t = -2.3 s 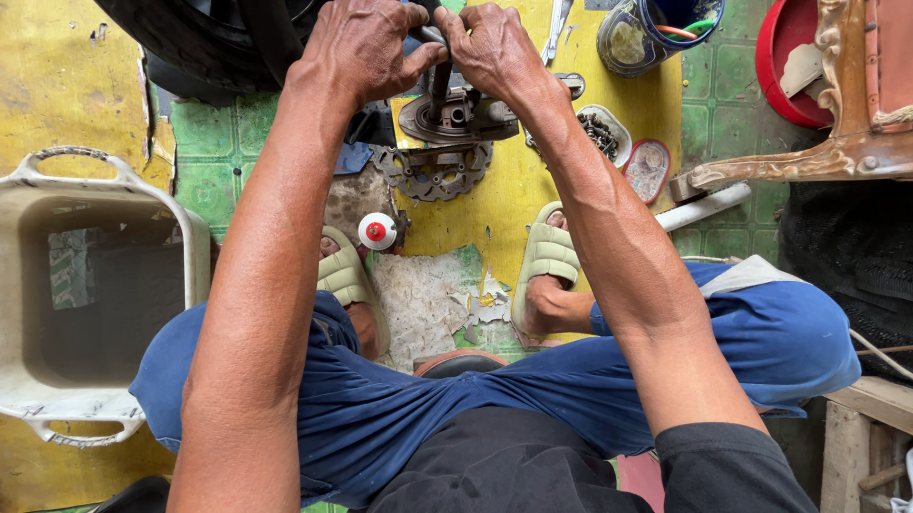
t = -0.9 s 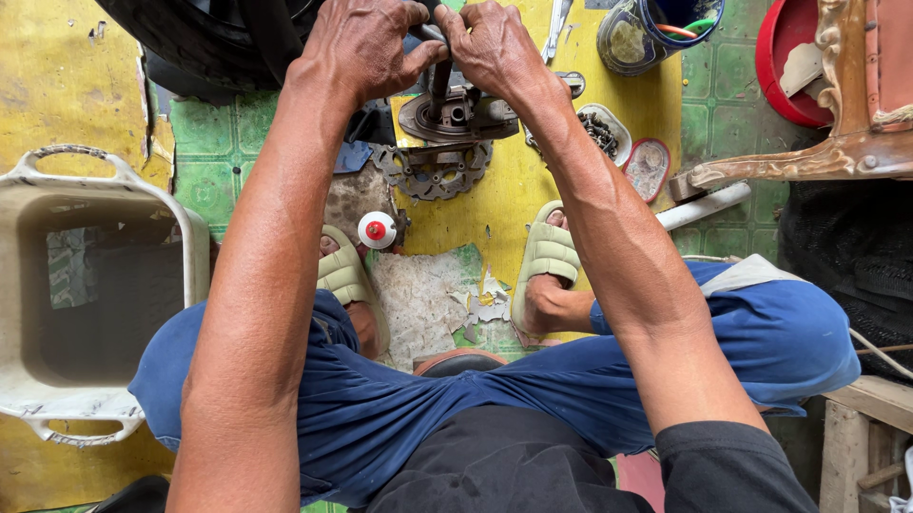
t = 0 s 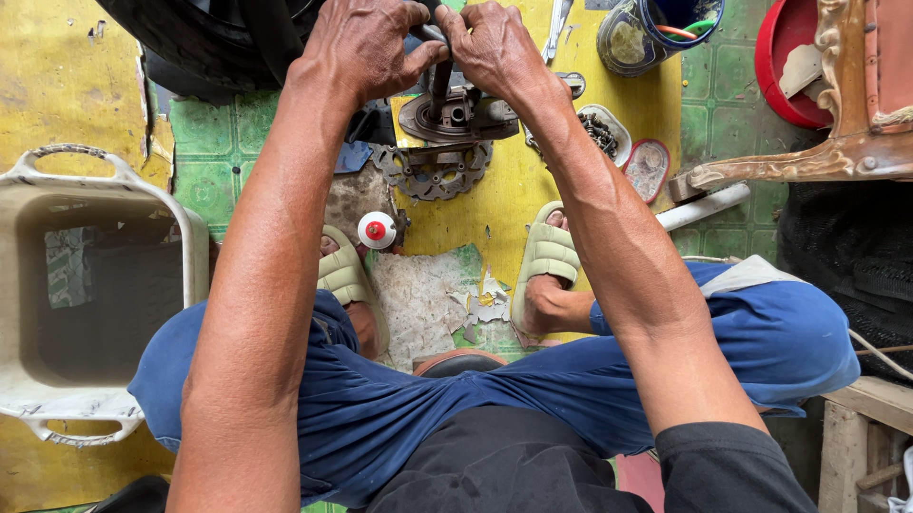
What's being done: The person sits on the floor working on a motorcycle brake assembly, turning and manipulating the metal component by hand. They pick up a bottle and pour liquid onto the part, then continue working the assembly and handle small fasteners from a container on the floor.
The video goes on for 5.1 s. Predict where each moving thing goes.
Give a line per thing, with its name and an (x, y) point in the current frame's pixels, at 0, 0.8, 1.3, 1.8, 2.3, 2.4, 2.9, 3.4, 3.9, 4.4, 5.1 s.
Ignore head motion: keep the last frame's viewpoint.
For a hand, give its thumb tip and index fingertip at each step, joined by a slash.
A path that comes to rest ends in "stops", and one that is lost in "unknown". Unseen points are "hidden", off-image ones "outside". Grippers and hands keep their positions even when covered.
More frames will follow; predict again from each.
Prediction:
white squeeze bottle with red cap: (377, 231) (377, 231) (377, 231) (377, 231) (377, 228) (387, 223) (405, 214) (402, 211) (403, 210) (401, 213) (379, 225)
right hand: (440, 9)/(466, 40) (439, 12)/(465, 41) (451, 5)/(455, 4) (401, 268)/(385, 194) (366, 255)/(366, 207) (370, 246)/(379, 198) (406, 207)/(398, 213) (409, 198)/(396, 205) (409, 195)/(398, 202) (397, 206)/(394, 209) (369, 242)/(372, 196)

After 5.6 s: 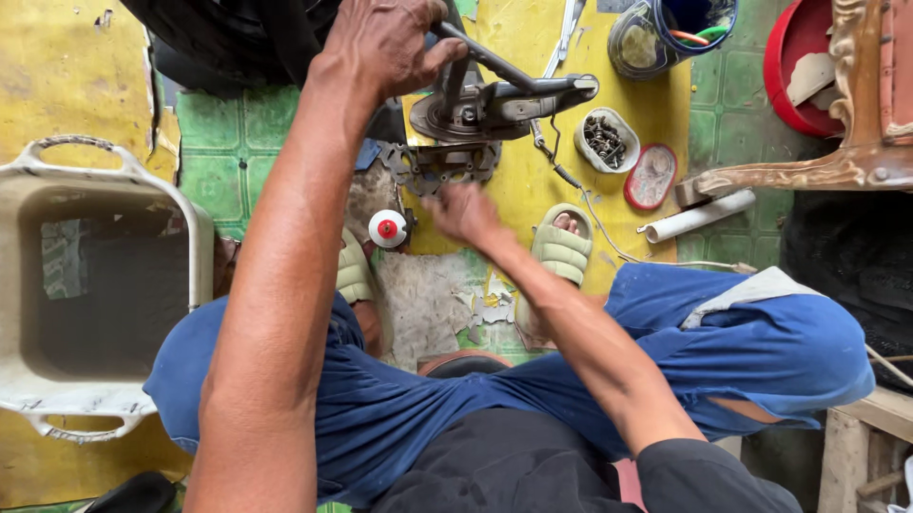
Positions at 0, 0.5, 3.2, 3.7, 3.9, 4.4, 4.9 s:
beige power strip: hidden hidden hidden hidden hidden outside (698, 65)
beige plug with thin cord: (745, 268) (745, 268) hidden hidden hidden outside (646, 151)

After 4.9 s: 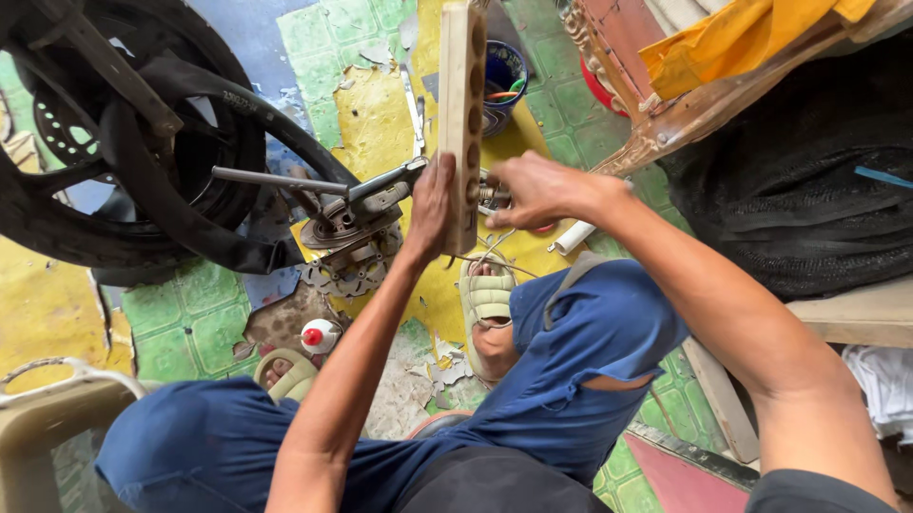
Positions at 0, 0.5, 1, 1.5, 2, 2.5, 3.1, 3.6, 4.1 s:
beige power strip: (461, 128) (432, 162) (421, 165) (422, 167) (420, 167) stops
beige plug with thin cord: (499, 192) (466, 213) (453, 211) stops
left hand: (449, 156)/(471, 163) (438, 191)/(441, 177) (441, 195)/(441, 191) (442, 199)/(441, 192) (441, 197)/(440, 191) stops
right hand: (498, 223)/(515, 199) (461, 230)/(470, 209) (444, 224)/(455, 205) (442, 226)/(454, 208) (441, 227)/(448, 206) stops

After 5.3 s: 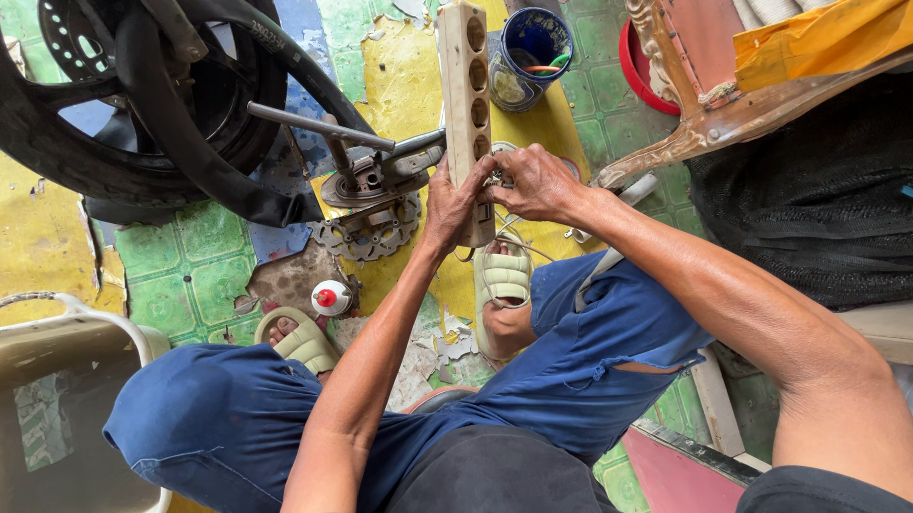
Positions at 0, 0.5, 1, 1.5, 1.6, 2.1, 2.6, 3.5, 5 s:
beige plug with thin cord: (494, 178) (495, 178) (498, 180) (500, 179) (499, 177) (504, 175) (506, 176) (509, 180) (525, 185)
right hand: (486, 192)/(497, 174) (486, 190)/(499, 174) (488, 193)/(495, 177) (490, 194)/(490, 180) (489, 188)/(500, 174) (496, 184)/(505, 176) (497, 187)/(506, 177) (498, 195)/(510, 186) (521, 199)/(511, 171)

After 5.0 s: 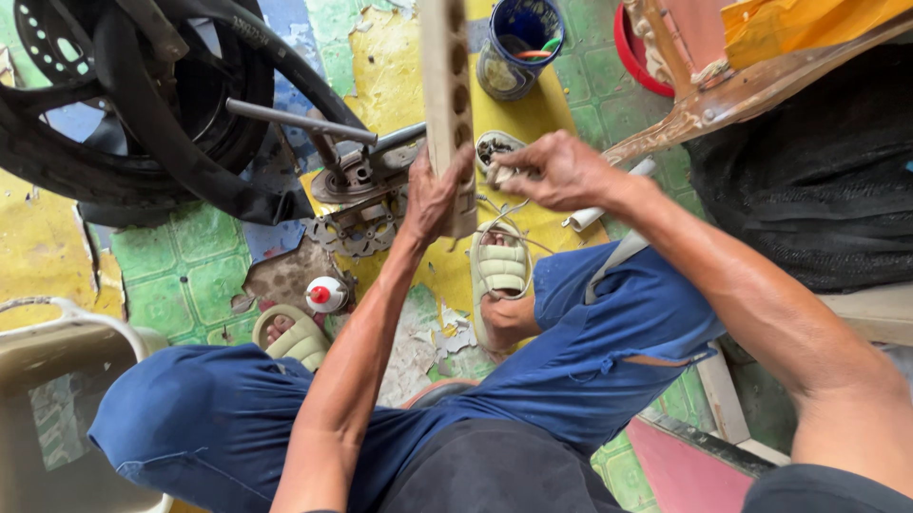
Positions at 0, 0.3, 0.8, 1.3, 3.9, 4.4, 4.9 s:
beige power strip: (449, 107) (477, 67) (607, 44) (707, 51) hidden hidden hidden
beige plug with thin cord: (509, 175) (548, 188) (621, 189) (485, 254) (439, 345) (435, 334) (438, 333)
left hand: (474, 148)/(459, 133) (507, 89)/(477, 53) outside/(636, 1) outside (531, 46)/(519, 26) (487, 202)/(467, 175) (480, 259)/(474, 238)
right hand: (507, 189)/(498, 160) (573, 206)/(543, 180) (644, 231)/(600, 192) (484, 265)/(473, 250) (666, 149)/(678, 110) (506, 207)/(487, 196) (561, 318)/(557, 304)

